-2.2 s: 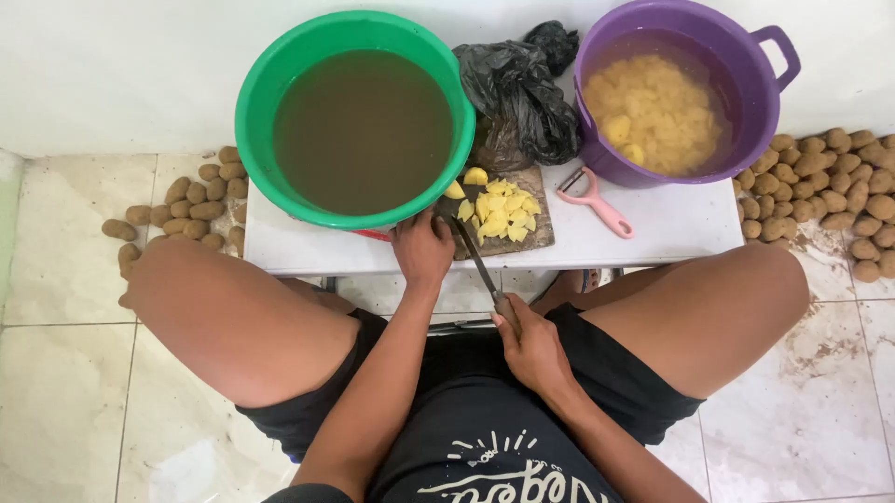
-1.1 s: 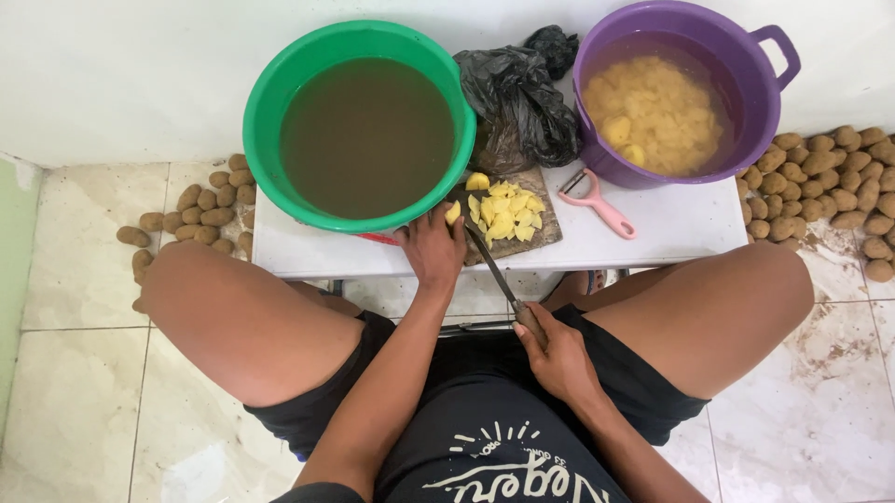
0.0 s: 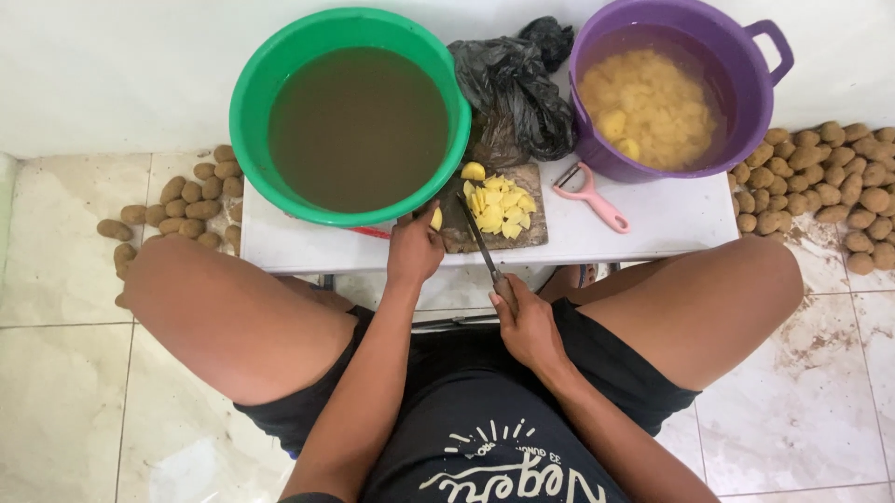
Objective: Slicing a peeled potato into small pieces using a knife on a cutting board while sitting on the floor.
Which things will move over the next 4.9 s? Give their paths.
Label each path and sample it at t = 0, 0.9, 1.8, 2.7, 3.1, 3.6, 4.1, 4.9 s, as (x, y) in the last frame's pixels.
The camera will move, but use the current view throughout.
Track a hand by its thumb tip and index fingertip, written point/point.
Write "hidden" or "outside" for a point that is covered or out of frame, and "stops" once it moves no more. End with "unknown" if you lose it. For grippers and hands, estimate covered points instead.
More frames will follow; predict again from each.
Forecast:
kitchen knife: (487, 257) (493, 272) (482, 252) (481, 253) (482, 256) (491, 275) (482, 260) (488, 275)
peeled potato wedge: (436, 218) (450, 214) (455, 206) stops
left hand: (435, 234)/(437, 203) (444, 224)/(445, 208) (454, 215)/(452, 205) stops
right hand: (493, 294)/(507, 274) (502, 315)/(513, 292) (490, 297)/(503, 273) (491, 301)/(502, 276) (490, 302)/(503, 279) (503, 321)/(516, 297) (490, 306)/(505, 283) (499, 318)/(510, 295)

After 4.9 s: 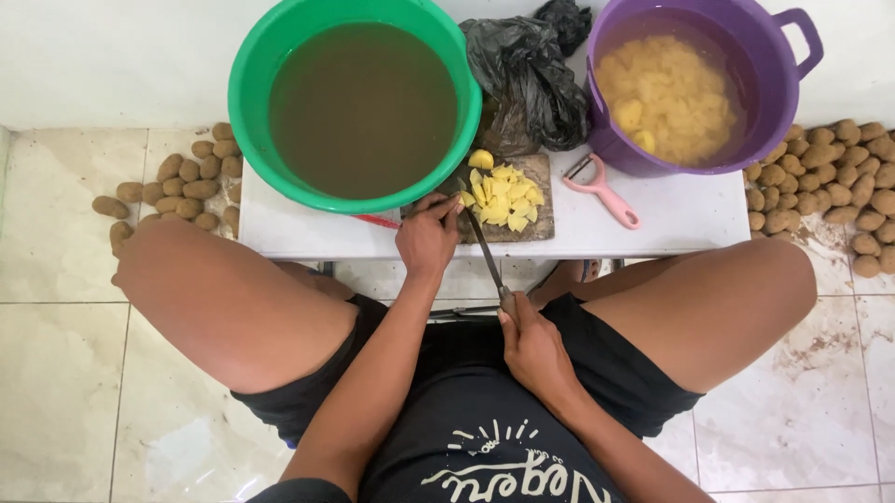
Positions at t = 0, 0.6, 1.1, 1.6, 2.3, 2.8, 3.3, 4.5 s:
kitchen knife: (492, 268) (485, 254) (486, 253) (483, 258) (491, 260) (478, 250) (496, 275) (487, 261)
right hand: (502, 313)/(514, 289) (496, 302)/(509, 278) (494, 302)/(509, 281) (494, 306)/(506, 283) (503, 302)/(518, 283) (482, 286)/(495, 266) (509, 318)/(523, 300) (496, 303)/(508, 280)

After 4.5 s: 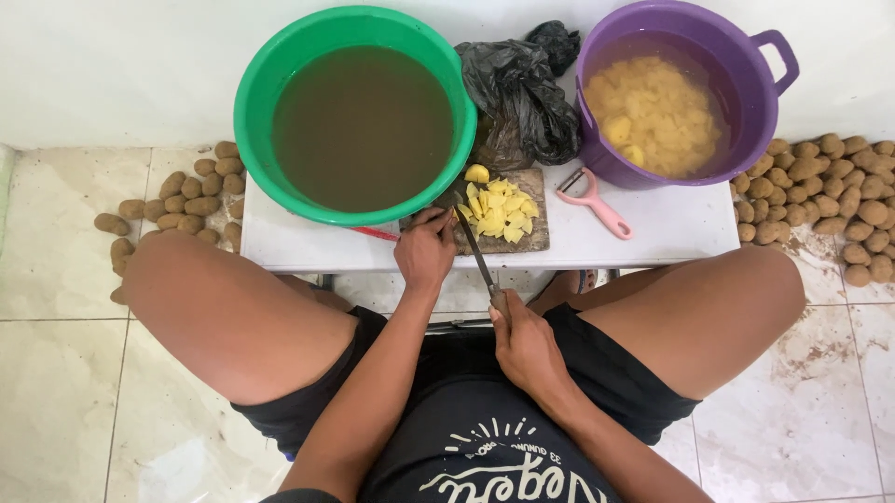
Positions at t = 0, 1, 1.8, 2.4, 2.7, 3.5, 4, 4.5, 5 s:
kitchen knife: (484, 268) (492, 271) (476, 260) (492, 283) (497, 279) (483, 268) (484, 280) (508, 280) (506, 270)
right hand: (493, 309)/(505, 287) (506, 315)/(519, 295) (483, 303)/(497, 282) (504, 327)/(514, 308) (507, 308)/(520, 295) (494, 309)/(507, 289) (496, 322)/(507, 298) (535, 302)/(522, 310) (527, 310)/(534, 297)

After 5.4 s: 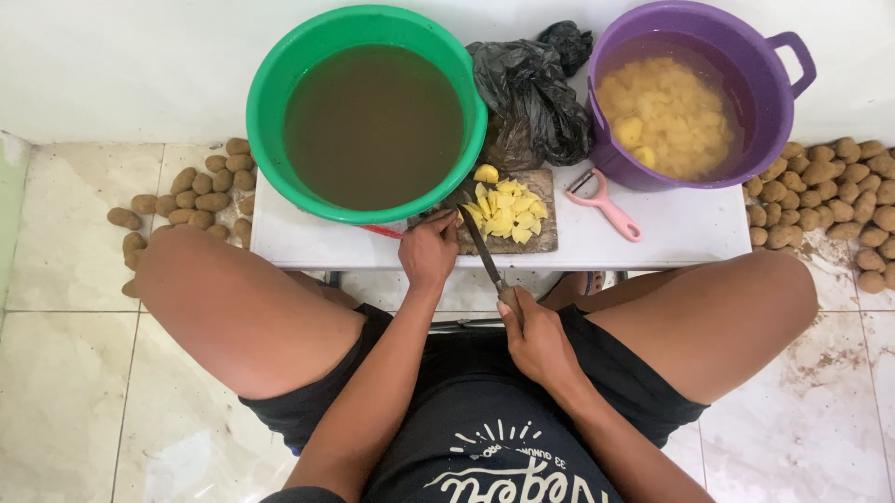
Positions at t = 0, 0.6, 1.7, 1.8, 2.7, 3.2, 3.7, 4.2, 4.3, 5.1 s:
kitchen knife: (491, 265) (479, 262) (529, 282) (522, 273) (478, 259) (510, 282) (524, 285) (488, 266) (487, 265) (491, 280)
right hand: (500, 304)/(514, 288) (487, 304)/(502, 284) (560, 316)/(548, 316) (549, 310)/(541, 303) (487, 301)/(500, 283) (536, 309)/(527, 326) (557, 316)/(548, 312) (499, 303)/(514, 288) (498, 304)/(512, 288) (504, 323)/(515, 304)

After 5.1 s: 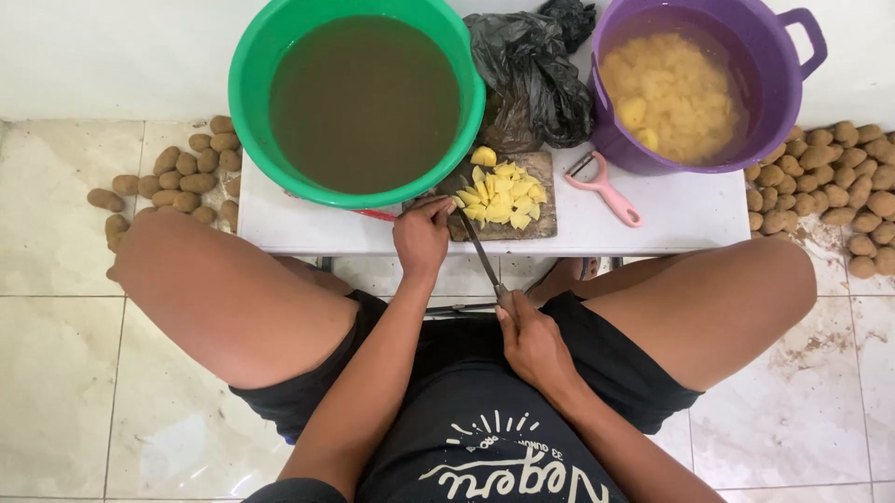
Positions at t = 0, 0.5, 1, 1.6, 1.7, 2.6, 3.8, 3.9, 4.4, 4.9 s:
kitchen knife: (488, 265) (502, 261) (486, 256) (476, 248) (480, 255) (498, 261) (477, 249) (474, 246) (486, 274) (483, 264)
right hand: (501, 310)/(513, 290) (525, 295)/(523, 290) (502, 295)/(514, 282) (484, 287)/(500, 266) (488, 295)/(502, 275) (520, 302)/(526, 291) (494, 285)/(500, 275) (489, 279)/(496, 267) (504, 312)/(512, 300) (494, 303)/(507, 288)

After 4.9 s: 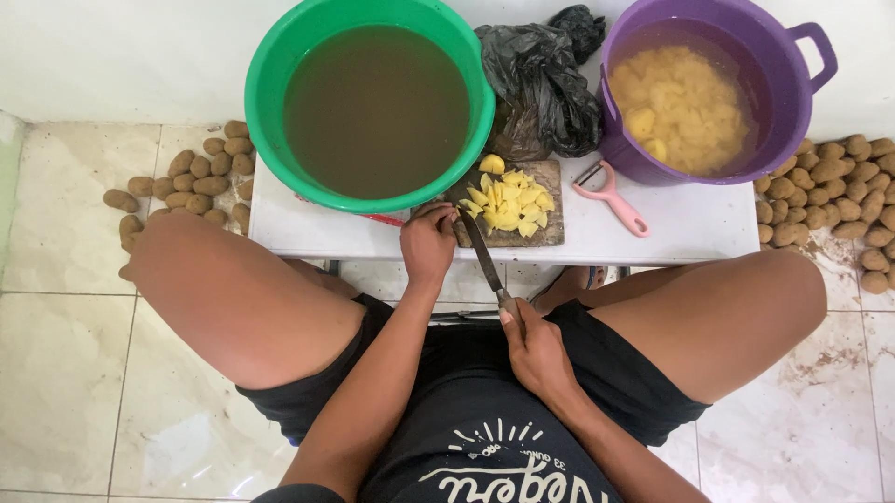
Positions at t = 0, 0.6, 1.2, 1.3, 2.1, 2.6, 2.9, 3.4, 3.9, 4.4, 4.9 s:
kitchen knife: (491, 271) (493, 270) (482, 259) (487, 270) (509, 274) (537, 273) (510, 265) (513, 251) stops
left hand: (449, 215)/(454, 211) (453, 213)/(454, 211) (449, 213)/(454, 211) (449, 213)/(454, 211) (462, 217)/(462, 211) (472, 214)/(463, 205) (440, 208)/(448, 195) (439, 214)/(440, 203) (456, 201)/(462, 182) (499, 176)/(490, 157) (489, 168)/(487, 154)
right hand: (500, 310)/(514, 296) (504, 310)/(517, 293) (488, 295)/(501, 282) (493, 305)/(505, 292) (524, 322)/(533, 289) (557, 322)/(559, 289) (513, 304)/(529, 279) (517, 290)/(530, 273) (517, 294)/(531, 273) (508, 304)/(524, 279) (516, 301)/(529, 276)

